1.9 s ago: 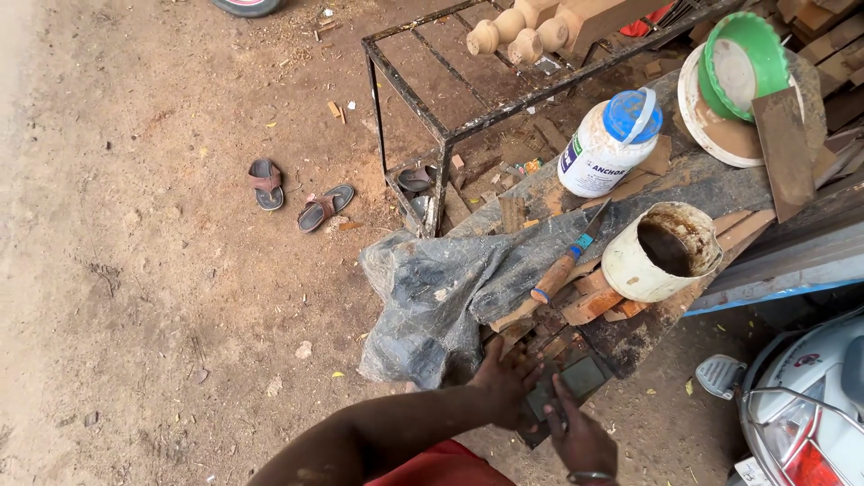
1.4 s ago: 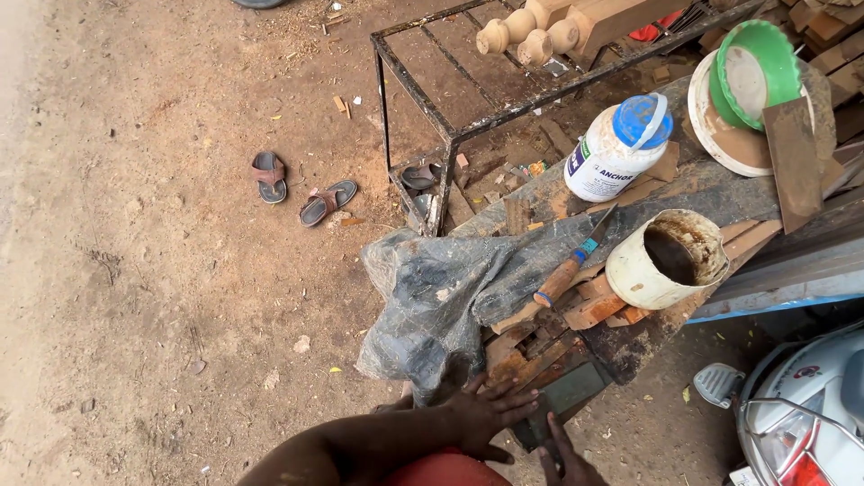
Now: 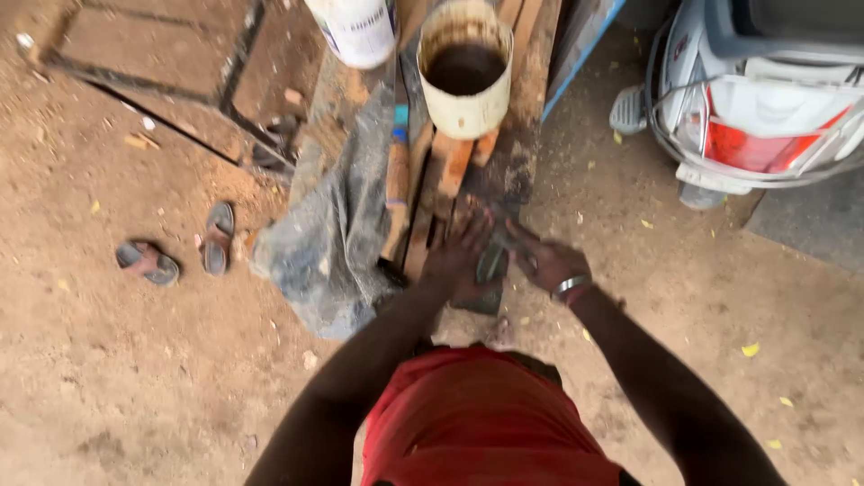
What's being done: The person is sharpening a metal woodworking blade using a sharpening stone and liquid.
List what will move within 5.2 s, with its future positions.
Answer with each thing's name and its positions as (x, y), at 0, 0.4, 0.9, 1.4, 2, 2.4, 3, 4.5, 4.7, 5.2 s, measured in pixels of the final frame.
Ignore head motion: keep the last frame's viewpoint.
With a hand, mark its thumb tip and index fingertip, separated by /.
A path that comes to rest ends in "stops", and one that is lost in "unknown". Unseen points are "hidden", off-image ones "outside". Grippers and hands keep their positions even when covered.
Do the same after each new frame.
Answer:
wide chisel with wooden handle: (547, 265) (551, 287) (533, 294) (522, 296) (523, 290) (520, 304) (533, 307) (518, 293) (528, 265) (526, 267)
left hand: (500, 287)/(490, 221) (503, 303)/(495, 245) (494, 310)/(478, 245) (475, 328)/(458, 267) (479, 306)/(459, 255) (472, 329)/(453, 270) (480, 327)/(472, 267) (476, 306)/(456, 251) (486, 277)/(465, 224) (487, 282)/(467, 228)
right hand: (513, 255)/(510, 218) (516, 281)/(512, 249) (496, 283)/(497, 251) (485, 296)/(480, 268) (480, 281)/(470, 254) (477, 301)/(472, 267) (493, 300)/(489, 267) (478, 289)/(472, 256) (482, 256)/(477, 223) (484, 256)/(479, 230)

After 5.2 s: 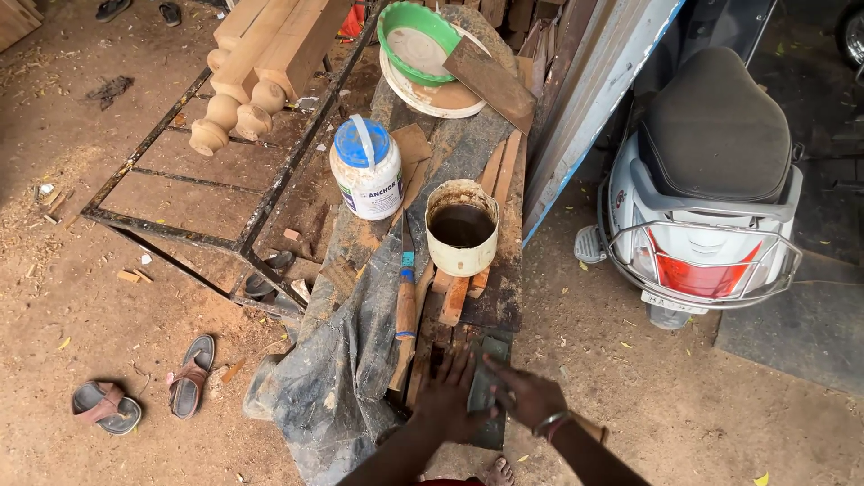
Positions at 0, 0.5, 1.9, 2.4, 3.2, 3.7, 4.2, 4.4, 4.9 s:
wide chisel with wooden handle: (533, 400) (542, 414) (530, 418) (526, 416) (522, 383) (529, 387) (535, 398) (537, 394) (555, 394)
left hand: (496, 418)/(470, 358) (504, 429)/(478, 365) (488, 443)/(462, 386) (487, 445)/(458, 380) (485, 398)/(458, 341) (490, 404)/(466, 346) (495, 424)/(469, 356) (493, 417)/(469, 349) (500, 420)/(485, 349)
right hand: (489, 388)/(483, 361) (499, 403)/(491, 372) (486, 414)/(479, 382) (481, 416)/(474, 386) (476, 377)/(472, 346) (483, 379)/(480, 348) (488, 390)/(482, 359) (491, 382)/(482, 351) (508, 380)/(503, 346)

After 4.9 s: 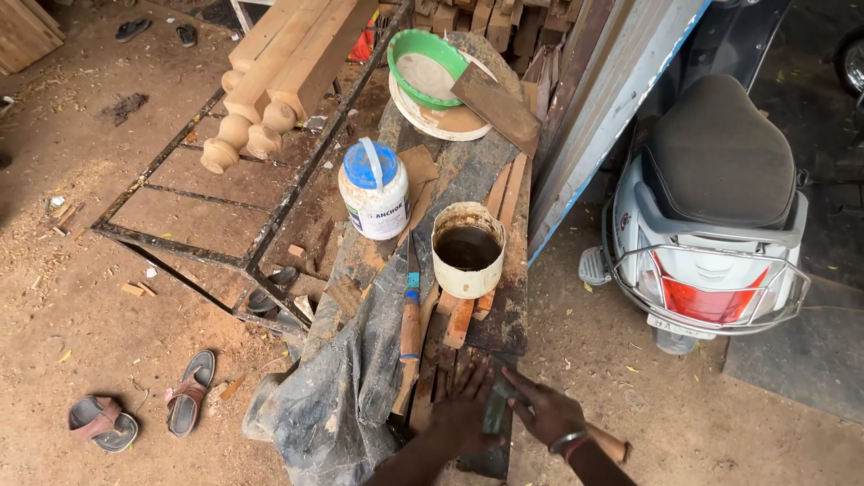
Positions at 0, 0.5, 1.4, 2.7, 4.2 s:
wide chisel with wooden handle: (555, 416) (565, 408) (542, 393) (530, 426) (550, 444)
left hand: (500, 441)/(486, 368) (505, 443)/(495, 368) (497, 431)/(474, 364) (483, 453)/(459, 392) (487, 444)/(483, 400)
right hand: (509, 400)/(504, 366) (517, 396)/(511, 363) (494, 389)/(488, 359) (485, 425)/(474, 390) (501, 439)/(493, 400)

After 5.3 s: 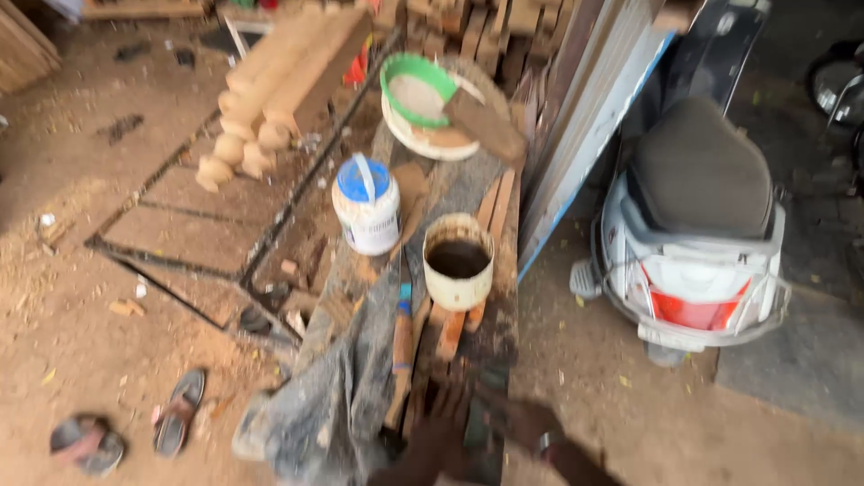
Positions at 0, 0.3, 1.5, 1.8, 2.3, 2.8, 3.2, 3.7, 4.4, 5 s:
wide chisel with wooden handle: (529, 428) (530, 462) (538, 432) outside outside (542, 468) (538, 484) (528, 470) (525, 443) (517, 440)
left hand: (489, 449)/(464, 387) outside/(459, 421) (499, 464)/(476, 396) outside/(475, 439) outside/(480, 446) outside/(479, 423) outside/(472, 430) outside/(476, 431) outside/(482, 412) outside/(475, 408)
right hand: (487, 419)/(481, 384) (481, 462)/(474, 421) (494, 430)/(487, 394) (495, 483)/(489, 440) (499, 484)/(492, 440) (495, 462)/(488, 421) (495, 474)/(485, 434) (501, 468)/(489, 426) (499, 448)/(492, 407) (493, 442)/(483, 402)

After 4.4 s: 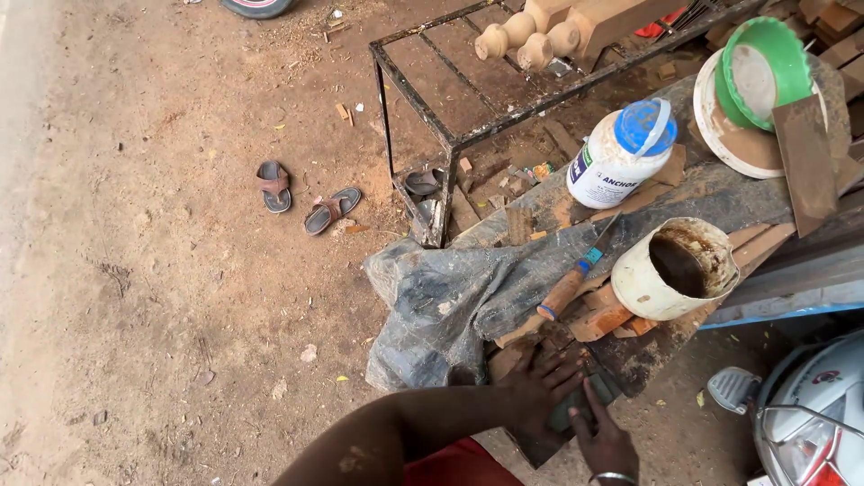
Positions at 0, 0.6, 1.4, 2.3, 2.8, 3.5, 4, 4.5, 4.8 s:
wide chisel with wooden handle: (598, 429) (594, 421) (570, 446) (588, 476) outside (628, 444) (667, 424) (778, 237) (748, 241)
left hand: (560, 446)/(581, 376) (560, 444)/(577, 368) (525, 456)/(551, 380) (530, 465)/(563, 396) (527, 471)/(560, 407) (568, 438)/(599, 373) (540, 429)/(571, 365) (511, 368)/(531, 344) (498, 340)/(519, 322)
right hand: (570, 412)/(588, 381) (568, 404)/(584, 370) (542, 419)/(560, 384) (553, 434)/(573, 399) (550, 443)/(569, 408) (591, 405)/(611, 376) (630, 402)/(673, 360) (692, 248)/(728, 244) (676, 249)/(703, 248)

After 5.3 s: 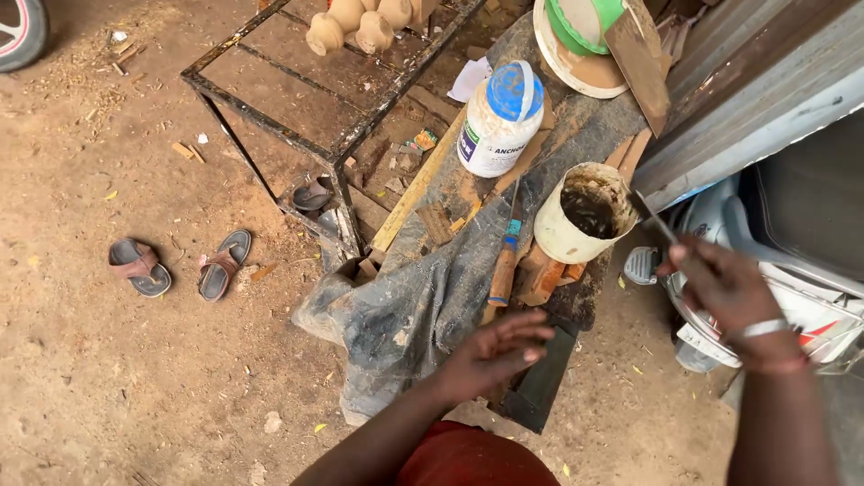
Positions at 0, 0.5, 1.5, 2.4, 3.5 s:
wide chisel with wooden handle: (689, 270) (634, 411) (678, 406) (639, 203) outside
left hand: (533, 358)/(543, 320) (648, 348)/(655, 332) (574, 313)/(602, 317) (490, 300)/(508, 303) (574, 223)/(570, 214)
right hand: (673, 251)/(665, 244) (678, 390)/(607, 366) (693, 405)/(668, 353) (610, 234)/(615, 221) outside

